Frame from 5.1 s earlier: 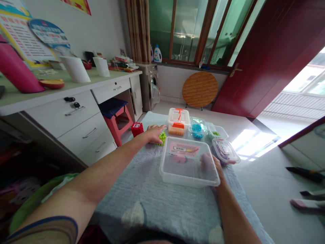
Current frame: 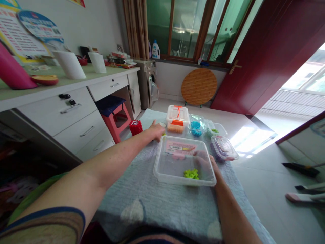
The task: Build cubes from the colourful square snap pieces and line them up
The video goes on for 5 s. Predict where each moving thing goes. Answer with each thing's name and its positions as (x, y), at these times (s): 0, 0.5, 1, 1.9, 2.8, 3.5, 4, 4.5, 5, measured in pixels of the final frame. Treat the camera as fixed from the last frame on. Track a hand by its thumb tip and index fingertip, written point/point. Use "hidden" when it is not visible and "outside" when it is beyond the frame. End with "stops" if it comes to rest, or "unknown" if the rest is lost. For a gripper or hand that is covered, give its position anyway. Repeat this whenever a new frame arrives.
lime green snap piece stack: (162, 135) (176, 127) (180, 142) (188, 164) (188, 162) (187, 163) (186, 160) stops
left hand: (160, 141)/(160, 138) (170, 134)/(174, 126) unknown
right hand: (197, 159)/(195, 157) (204, 155)/(200, 152) (205, 178)/(202, 180) (208, 171)/(204, 163) stops

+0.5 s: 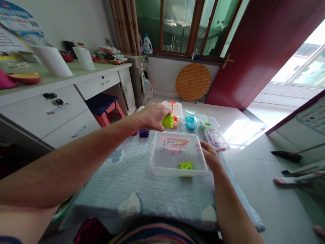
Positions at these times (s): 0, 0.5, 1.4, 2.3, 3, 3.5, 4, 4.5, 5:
lime green snap piece stack: (168, 121) (174, 136) (182, 157) (182, 156) (182, 156) stops
right hand: (197, 147)/(194, 145) (198, 168)/(195, 170) (202, 162)/(198, 156) stops

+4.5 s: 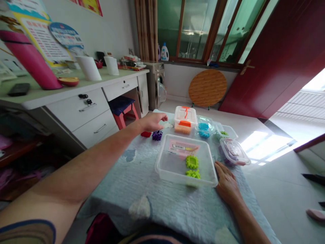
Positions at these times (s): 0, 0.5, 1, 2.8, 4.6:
purple snap piece stack: (157, 134) (159, 134) (160, 134) (181, 163) (183, 159)
left hand: (163, 128)/(168, 122) (154, 139)/(165, 129) (155, 138)/(166, 127) (174, 163)/(177, 164) (176, 162)/(180, 165)

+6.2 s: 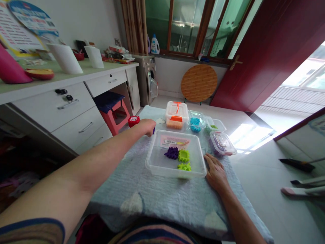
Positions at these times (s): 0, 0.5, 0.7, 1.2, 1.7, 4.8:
purple snap piece stack: (153, 130) (160, 127) (173, 143) (176, 165) (172, 164) (172, 164)
left hand: (151, 137)/(154, 131) (155, 134)/(161, 127) (167, 151)/(175, 143) (174, 172)/(176, 168) (165, 162)/(166, 166) (131, 123)/(137, 118)

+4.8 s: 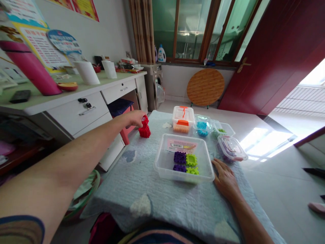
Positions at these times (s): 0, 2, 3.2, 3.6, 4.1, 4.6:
red snap piece stack with white label: (144, 120) (173, 160) (170, 155) stops
red snap piece stack: (144, 129) (144, 129) (144, 129) (147, 130) (147, 129) (149, 120)
left hand: (141, 127)/(146, 123) (172, 162)/(173, 164) (149, 128)/(158, 118) (142, 135)/(152, 122) (141, 135)/(146, 130) (144, 126)/(149, 122)

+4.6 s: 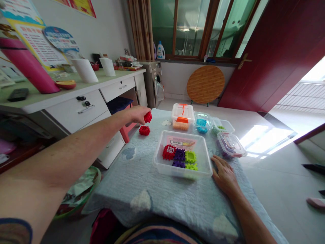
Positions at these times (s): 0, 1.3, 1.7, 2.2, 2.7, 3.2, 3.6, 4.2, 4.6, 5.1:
red snap piece stack: (148, 117) (173, 163) (167, 162) stops
red snap piece stack: (144, 131) (144, 131) (144, 131) (144, 131) (144, 131) (144, 131) (144, 131) (146, 127) (148, 124) (177, 150)
left hand: (143, 124)/(148, 119) (167, 166)/(171, 164) (167, 161)/(172, 165) (168, 156)/(175, 162) (164, 161)/(171, 172) (170, 157)/(178, 164) (140, 134)/(149, 123) unknown

